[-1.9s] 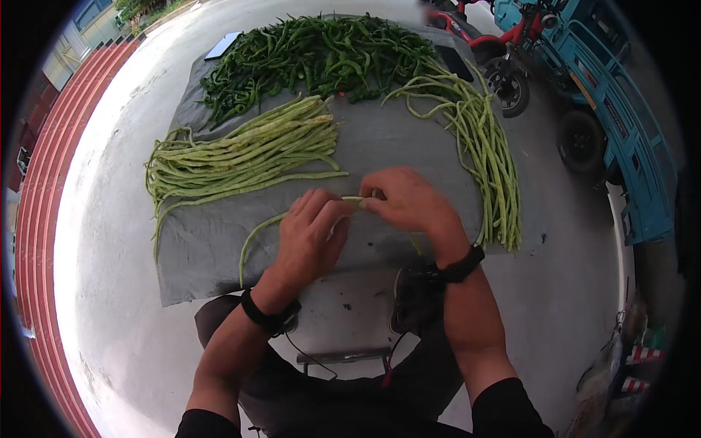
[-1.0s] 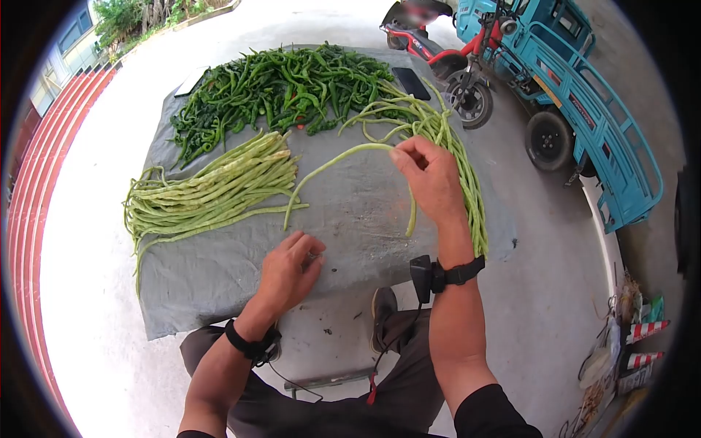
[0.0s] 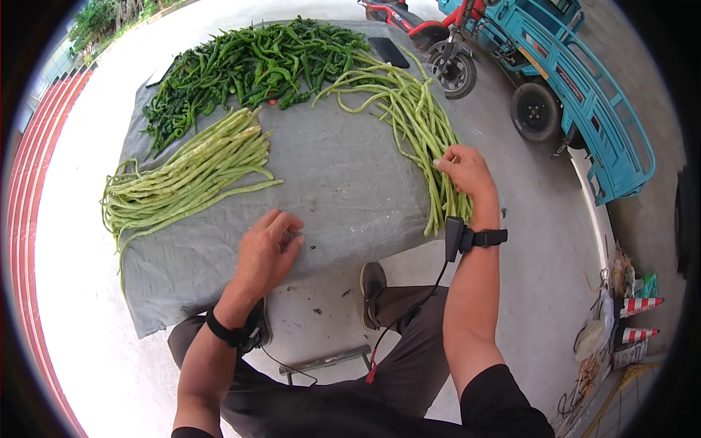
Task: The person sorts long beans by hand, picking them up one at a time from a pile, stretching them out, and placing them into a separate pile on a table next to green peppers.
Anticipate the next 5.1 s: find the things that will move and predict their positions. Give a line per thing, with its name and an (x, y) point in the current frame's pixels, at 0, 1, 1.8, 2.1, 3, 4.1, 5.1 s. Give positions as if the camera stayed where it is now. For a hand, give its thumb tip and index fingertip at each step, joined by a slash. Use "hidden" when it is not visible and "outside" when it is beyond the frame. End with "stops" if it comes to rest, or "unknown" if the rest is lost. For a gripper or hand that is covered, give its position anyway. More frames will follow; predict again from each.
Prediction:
long green bean: (189, 214) (178, 219) (191, 229) (189, 235) (226, 235) (217, 221) (291, 191)
left hand: (298, 240)/(297, 229) (248, 213)/(247, 187) (256, 214)/(257, 207) (261, 214)/(260, 209) (284, 221)/(290, 215) (240, 202)/(254, 195) (178, 187)/(198, 181)
right hand: (437, 162)/(447, 164) (374, 153)/(384, 150) (310, 184)/(318, 175) (291, 210)/(294, 200) (320, 178)/(323, 172) (290, 213)/(289, 199) (342, 203)/(350, 191)

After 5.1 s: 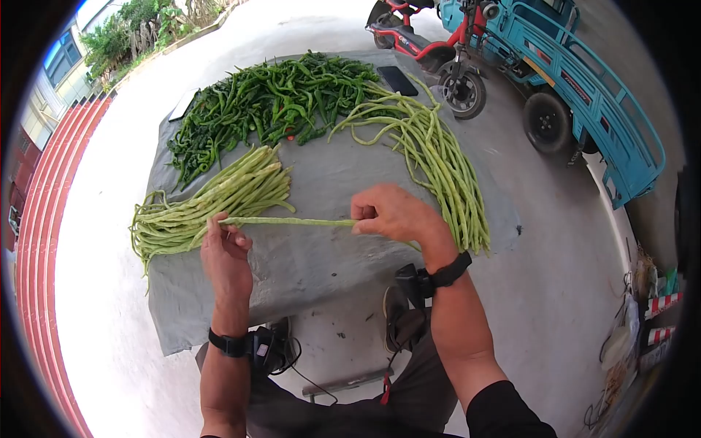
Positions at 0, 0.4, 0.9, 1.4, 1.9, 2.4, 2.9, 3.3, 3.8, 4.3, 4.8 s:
long green bean: (312, 222) (338, 167) (428, 172) hidden hidden hidden hidden hidden hidden hidden hidden
left hand: (207, 219)/(225, 214) (257, 123)/(270, 120) (372, 178)/(374, 175) (325, 241)/(332, 241) (312, 250)/(318, 248) (273, 246)/(264, 234) (246, 236)/(232, 212) (234, 233)/(224, 212) (233, 232)/(225, 216) (237, 233)/(227, 217) (231, 230)/(228, 225)
right hand: (358, 233)/(365, 222) (396, 211)/(406, 203) (440, 197)/(452, 194) (441, 206)/(456, 202) (411, 190)/(424, 188) (393, 202)/(399, 189) (389, 202)/(395, 188) (388, 201)/(394, 188) (387, 200)/(393, 187) (383, 202)/(390, 188) (380, 203)/(388, 190)

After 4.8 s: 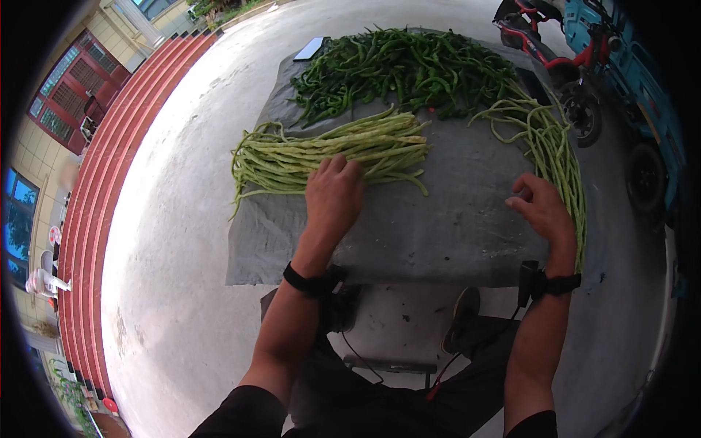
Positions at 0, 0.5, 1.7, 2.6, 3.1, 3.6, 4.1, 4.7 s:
long green bean: hidden (345, 215) (368, 206) (413, 207) (505, 148) (571, 212) hidden hidden
left hand: (359, 181)/(358, 176) (357, 219)/(361, 209) (394, 204)/(401, 194) (407, 214)/(410, 201) (404, 205)/(410, 194) (410, 208)/(417, 201) (418, 231)/(420, 222) (380, 203)/(378, 188)
right hand: (511, 204)/(519, 193) (507, 202)/(516, 191) (435, 221)/(441, 211) (437, 217)/(443, 212) (544, 177)/(544, 181) (574, 218)/(577, 224) (569, 222)/(577, 225) (564, 208)/(572, 209)

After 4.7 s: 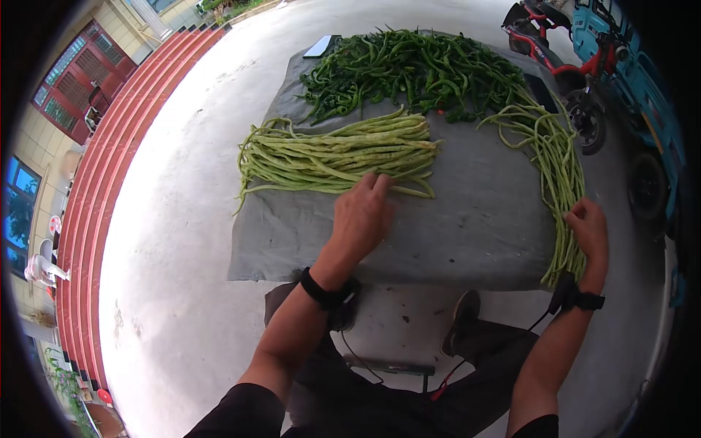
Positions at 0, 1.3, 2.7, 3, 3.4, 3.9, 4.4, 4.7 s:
long green bean: (342, 175) (366, 181) (418, 173) (422, 175) (422, 177) (421, 179) (417, 181) (417, 184)
left hand: (389, 203)/(387, 188) (400, 189)/(394, 182) (391, 176)/(403, 165) (394, 178)/(404, 167) (400, 182)/(409, 170) (407, 187)/(411, 174) (407, 186)/(410, 180) (412, 191)/(414, 183)
right hand: (568, 215)/(576, 216) (427, 171)/(422, 172) (473, 160)/(469, 160) (455, 170)/(451, 168) (458, 168)/(454, 167) (451, 171)/(449, 171) (444, 173)/(442, 173) (433, 184)/(434, 181)

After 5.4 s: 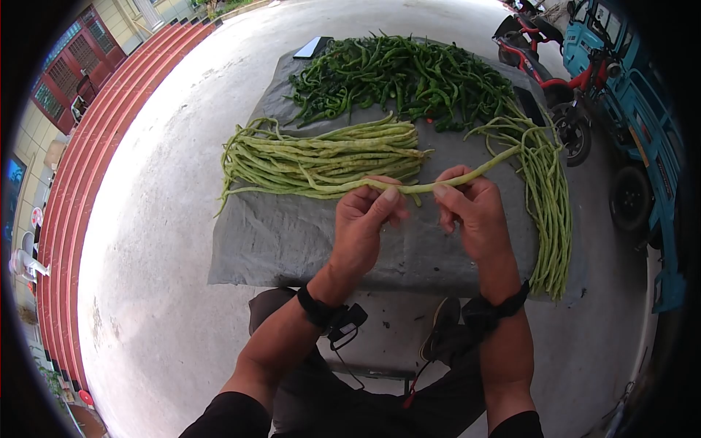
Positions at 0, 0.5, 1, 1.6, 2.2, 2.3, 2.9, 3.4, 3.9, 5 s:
long green bean: (410, 189) (404, 186) (406, 186) (409, 180) (412, 178) (412, 177) (410, 173) (411, 171) stops
left hand: (389, 190)/(397, 184) (372, 182)/(388, 178) (368, 178)/(383, 179) (358, 175)/(378, 173) (358, 175)/(375, 174) (354, 174)/(370, 171) (350, 172)/(362, 166) (343, 169)/(364, 166) (340, 169)/(360, 160) (339, 169)/(356, 162)
right hand: (438, 185)/(437, 184) (444, 185)/(442, 185) (452, 181)/(452, 181) (468, 175)/(467, 178) (473, 174)/(472, 176) (477, 172)/(475, 176) (487, 170)/(487, 172) (494, 168)/(494, 170) (499, 169)/(498, 169) (507, 167)/(507, 168)

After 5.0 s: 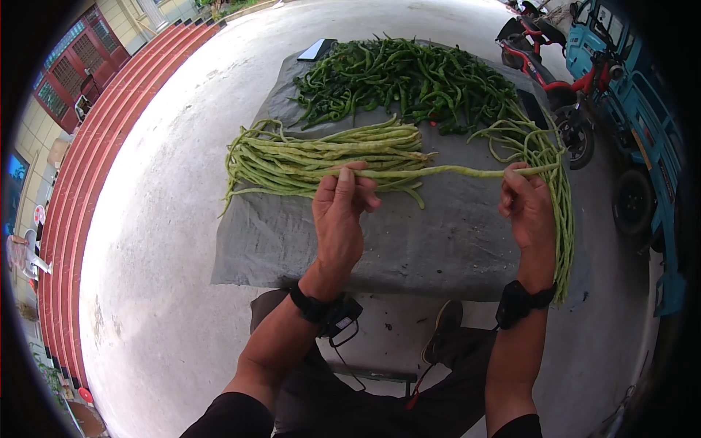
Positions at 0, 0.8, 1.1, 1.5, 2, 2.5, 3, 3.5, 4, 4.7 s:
long green bean: (418, 172) (422, 170) (422, 171) (422, 172) (422, 181) (419, 188) (419, 190) (421, 195) (419, 197) (412, 202)
left hand: (343, 172)/(360, 164) (353, 173)/(362, 165) (356, 175)/(365, 167) (368, 179)/(374, 167) (382, 188)/(388, 183) (389, 191)/(396, 185) (394, 193)/(401, 185) (404, 198)/(409, 192) (406, 199)/(409, 193) (412, 204)/(415, 196)
right hand: (510, 170)/(509, 171) (508, 168)/(505, 172) (508, 169)/(506, 172) (504, 170)/(502, 173) (496, 174)/(495, 177) (479, 180)/(478, 182) (474, 181)/(472, 185) (469, 183)/(467, 187) (464, 184)/(461, 187) (450, 189)/(448, 191)

